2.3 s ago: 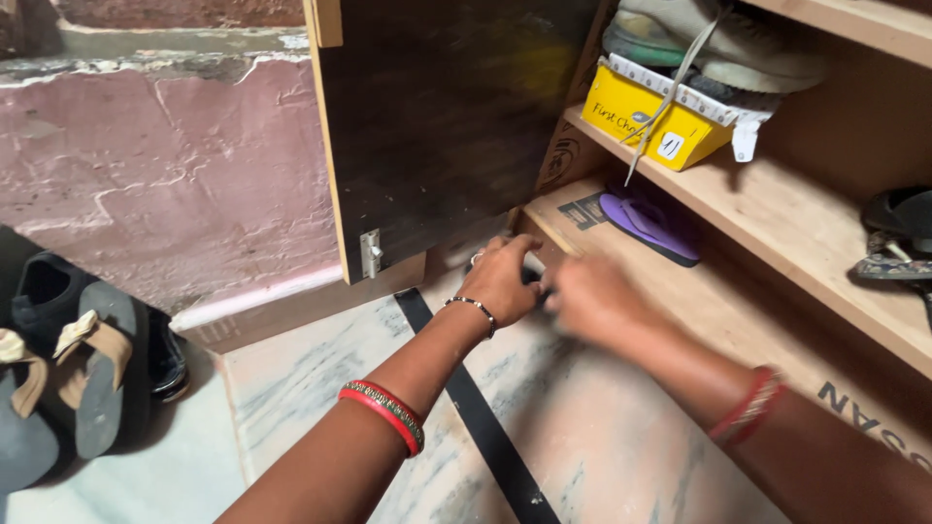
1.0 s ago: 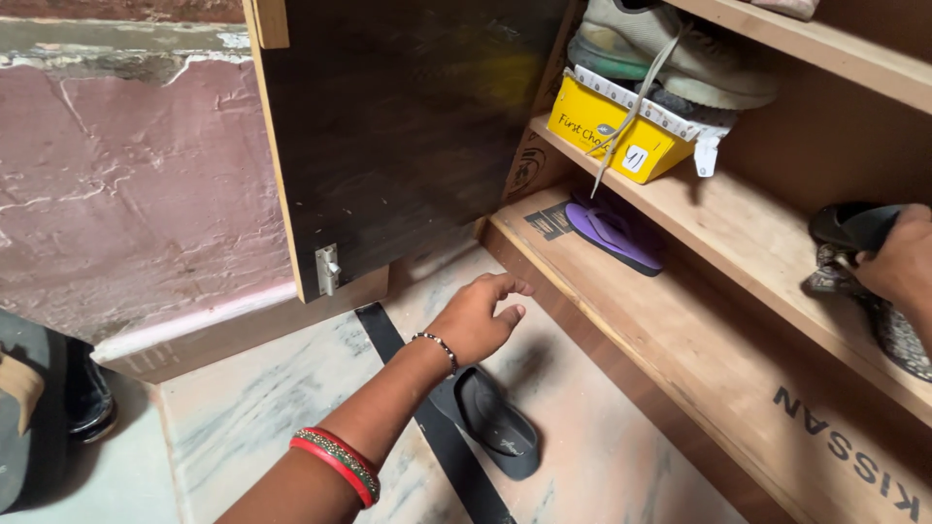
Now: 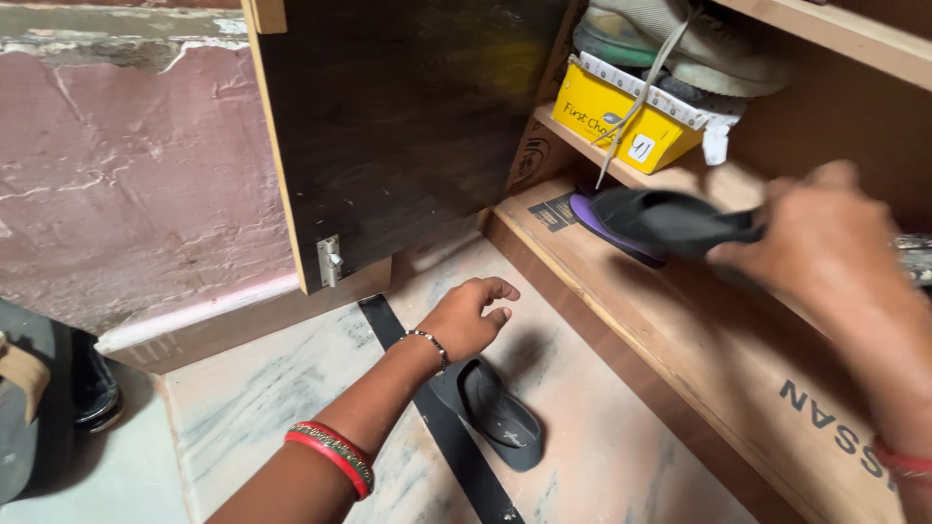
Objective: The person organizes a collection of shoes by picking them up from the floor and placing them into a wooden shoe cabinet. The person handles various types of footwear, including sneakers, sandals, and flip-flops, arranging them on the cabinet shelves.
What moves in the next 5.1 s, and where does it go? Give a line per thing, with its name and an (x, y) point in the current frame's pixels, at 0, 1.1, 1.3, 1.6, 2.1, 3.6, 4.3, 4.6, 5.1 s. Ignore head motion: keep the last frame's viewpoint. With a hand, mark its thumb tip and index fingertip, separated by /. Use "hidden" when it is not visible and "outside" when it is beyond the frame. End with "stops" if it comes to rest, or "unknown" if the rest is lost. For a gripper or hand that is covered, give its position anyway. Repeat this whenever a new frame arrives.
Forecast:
black perforated flat shoe: (491, 409) (496, 411) (494, 411) (494, 410) (478, 394) (455, 384) (456, 386) (458, 387) (441, 385)
black perforated flat shoe: (677, 223) (511, 358) (508, 355) (516, 359) (515, 357) (506, 377) (506, 377) (508, 379) (495, 382)
left hand: (507, 313)/(515, 297) (482, 350)/(484, 336) (478, 356)/(481, 342) (462, 355)/(471, 346) (398, 424)/(401, 424) (469, 488)/(474, 448) (474, 470)/(480, 456) (475, 473)/(481, 464) (464, 461)/(468, 460)
right hand: (722, 260)/(771, 226) (541, 396)/(545, 389) (544, 426)/(533, 409) (561, 447)/(536, 432) (549, 452)/(544, 435) (527, 464)/(513, 423) (538, 448)/(518, 431) (535, 453)/(521, 436) (524, 448)/(513, 433)

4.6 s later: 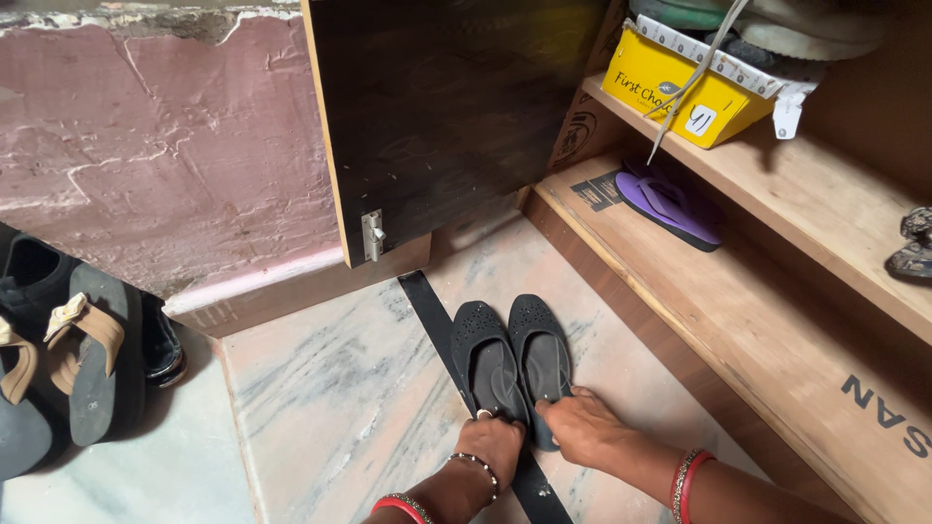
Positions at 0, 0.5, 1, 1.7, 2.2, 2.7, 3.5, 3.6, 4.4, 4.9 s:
black perforated flat shoe: (488, 365) (472, 363) (331, 380) outside outside outside outside outside hidden hidden
black perforated flat shoe: (540, 360) (528, 361) (396, 371) (116, 411) outside outside outside stops
left hand: (503, 450)/(510, 442) (493, 439)/(497, 437) (408, 459)/(414, 449) (120, 492)/(125, 482) outside outside (321, 350)/(324, 321) (359, 339)/(363, 306) (611, 274)/(617, 234) (744, 271)/(749, 233)
right hand: (565, 434)/(551, 416) (554, 429)/(544, 413) (477, 412)/(445, 405) (239, 440)/(226, 435) (98, 488)/(85, 491) outside (362, 326)/(359, 318) (394, 311)/(392, 304) (800, 180)/(835, 155) outside

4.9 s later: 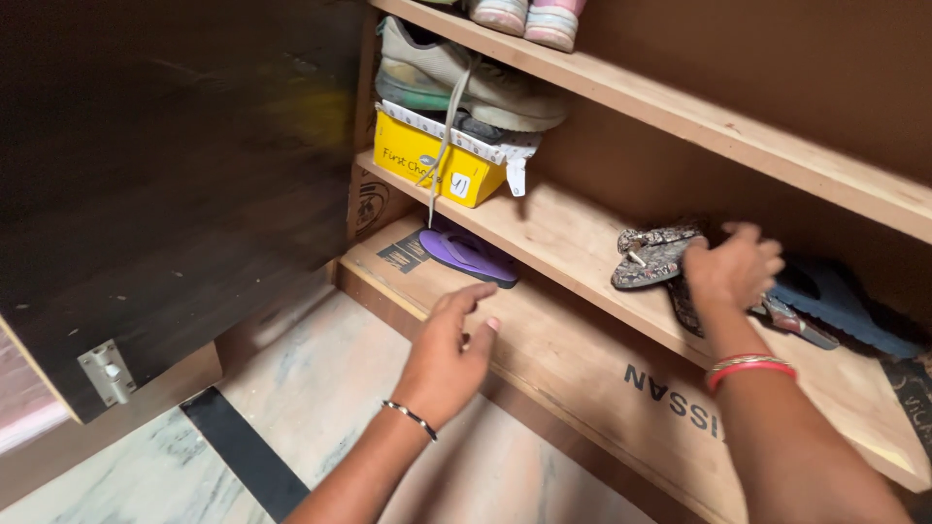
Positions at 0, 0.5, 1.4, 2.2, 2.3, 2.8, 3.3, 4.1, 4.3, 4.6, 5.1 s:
floral patterned sandal: (684, 309) (684, 309) (684, 309) (684, 309) (684, 309) (684, 309) (684, 309) (684, 309) (684, 309) (565, 263) (584, 261)
blue flip-flop: (842, 306) (794, 279) (835, 314) (764, 259) (730, 240) (445, 287) (281, 471) (243, 505) stops
brown leather sandal: (724, 283) (724, 283) (708, 271) (640, 191) (604, 197) (312, 306) outside stops
brown leather sandal: (794, 323) (794, 323) (725, 267) (654, 191) (611, 192) (314, 388) outside stops
left hand: (491, 322)/(491, 285) (486, 341)/(487, 312) (460, 355)/(459, 332) (408, 339)/(408, 313) (399, 335)/(398, 309) (311, 315)/(317, 324) (245, 408)/(243, 417) (279, 399)/(272, 402) (317, 387)/(317, 390) (330, 384)/(332, 390) (304, 382)/(306, 386)
right hand: (698, 243)/(732, 232) (780, 292)/(799, 272) (713, 297)/(726, 261) (644, 215)/(673, 193) (613, 217)/(639, 191) (374, 325)/(372, 291) (298, 457)/(289, 455) (437, 300)/(464, 240) (509, 321)/(511, 240) (531, 276)/(505, 212) (536, 254)/(518, 234)

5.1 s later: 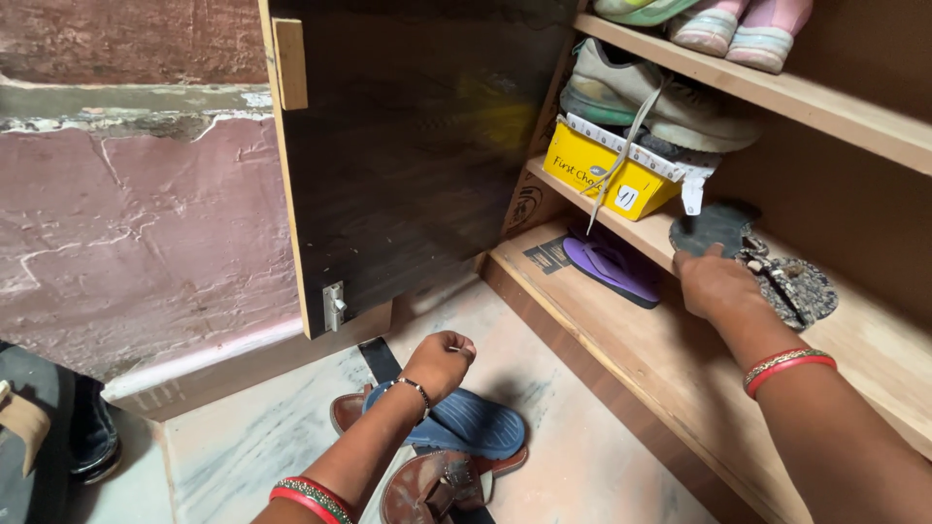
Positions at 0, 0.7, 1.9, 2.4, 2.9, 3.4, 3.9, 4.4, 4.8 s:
floral patterned sandal: (711, 230) (711, 230) (711, 230) (711, 230) (709, 231) (710, 229) (701, 224) (607, 306) (404, 434)
floral patterned sandal: (789, 290) (800, 285) (409, 382) (416, 370) (419, 372) (421, 373) (421, 375) (427, 385) (413, 384)
left hand: (473, 347)/(470, 353) (468, 352)/(465, 355) (434, 372)/(425, 375) (429, 380)/(414, 370) (426, 385)/(412, 375) (425, 382)/(410, 377) (424, 382)/(411, 378) (397, 357)/(397, 349) (343, 338)/(354, 373)
right hand: (702, 279)/(683, 257) (725, 275)/(730, 249) (454, 413)/(454, 403) (646, 260)/(656, 249) (707, 243)/(707, 244) (716, 237)/(714, 242) (721, 215)/(726, 220) (600, 261)/(608, 265) (377, 351)/(395, 369)

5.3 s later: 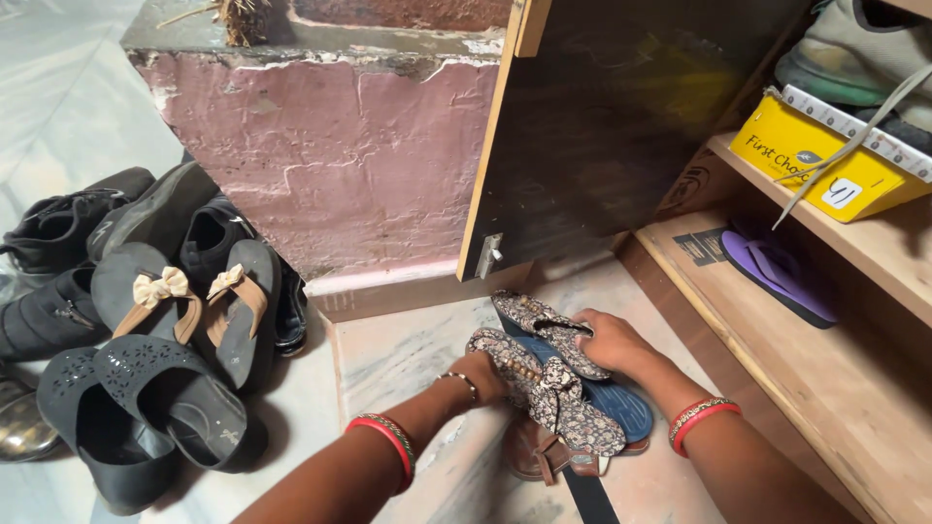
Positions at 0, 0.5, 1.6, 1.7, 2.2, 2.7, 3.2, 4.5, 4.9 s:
floral patterned sandal: (548, 393) (541, 390) (473, 413) (454, 416) (334, 442) (153, 409) (63, 359) stops
floral patterned sandal: (548, 332) (540, 325) (547, 333) (533, 333) (429, 359) (271, 332) (256, 329) (247, 318) (247, 318)
blue flip-flop: (600, 396) (600, 396) (600, 396) (600, 396) (600, 396) (600, 396) (600, 396) (561, 361) (614, 347)
brown leather sandal: (553, 454) (553, 454) (553, 454) (553, 454) (553, 454) hidden hidden (578, 432) (581, 413)
left hand: (512, 384)/(499, 380) (579, 423)/(531, 406) (488, 381)/(454, 359) (466, 385)/(440, 365) (355, 433)/(335, 418) (170, 375)/(143, 370) (217, 340)/(210, 322) (545, 460)/(512, 416) (526, 403)/(518, 393)
right hand: (575, 342)/(577, 316) (562, 370)/(589, 336) (571, 381)/(606, 333) (561, 384)/(592, 335) (463, 404)/(482, 349) (288, 383)/(325, 330) (336, 386)/(348, 344) (589, 372)/(591, 361) (637, 363)/(642, 351)

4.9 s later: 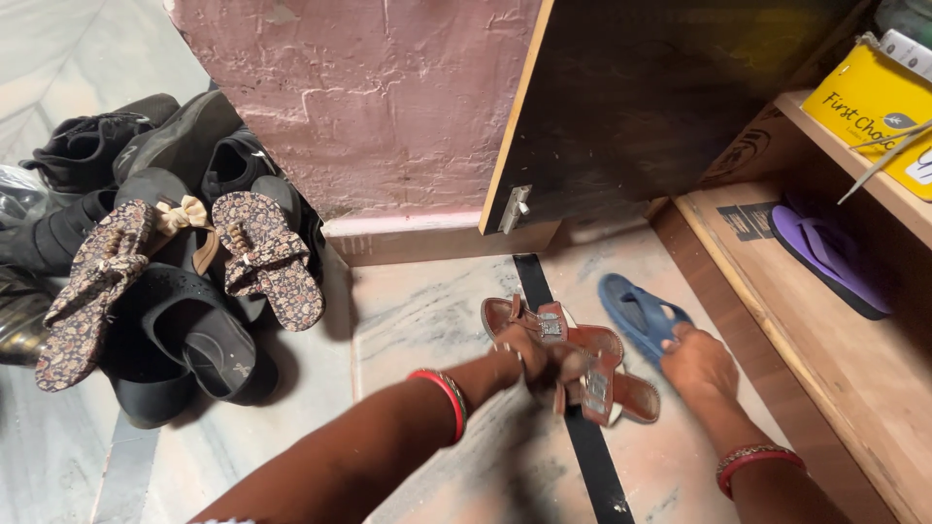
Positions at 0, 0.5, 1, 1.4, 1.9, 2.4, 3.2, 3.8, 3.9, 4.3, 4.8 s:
blue flip-flop: (645, 322) (652, 316) (619, 313) (611, 304) (532, 302) (343, 310) (122, 302) (182, 320) (182, 320) (182, 320) hidden
brown leather sandal: (600, 387) (557, 341) (556, 340) (545, 339) (399, 356) (144, 403) outside outside hidden hidden hidden
brown leather sandal: (550, 329) (557, 304) (547, 300) (538, 292) (463, 325) (256, 380) (12, 360) outside hidden hidden hidden
left hand: (543, 371)/(536, 361) (507, 292)/(492, 290) (522, 309)/(492, 311) (505, 301)/(485, 305) (409, 283)/(392, 282) (209, 306)/(222, 297) (39, 277)/(21, 261) (335, 279)/(328, 259) (394, 295)/(388, 273) (577, 305)/(585, 277) (748, 304)/(753, 287)
right hand: (669, 342)/(675, 330) (671, 341)/(679, 333) (634, 347)/(641, 338) (627, 332)/(637, 324) (552, 316)/(562, 302) (380, 314)/(390, 301) (165, 366)/(161, 305) (348, 307)/(338, 302) (404, 298)/(394, 295) (602, 294)/(603, 288) (797, 289)/(812, 284)

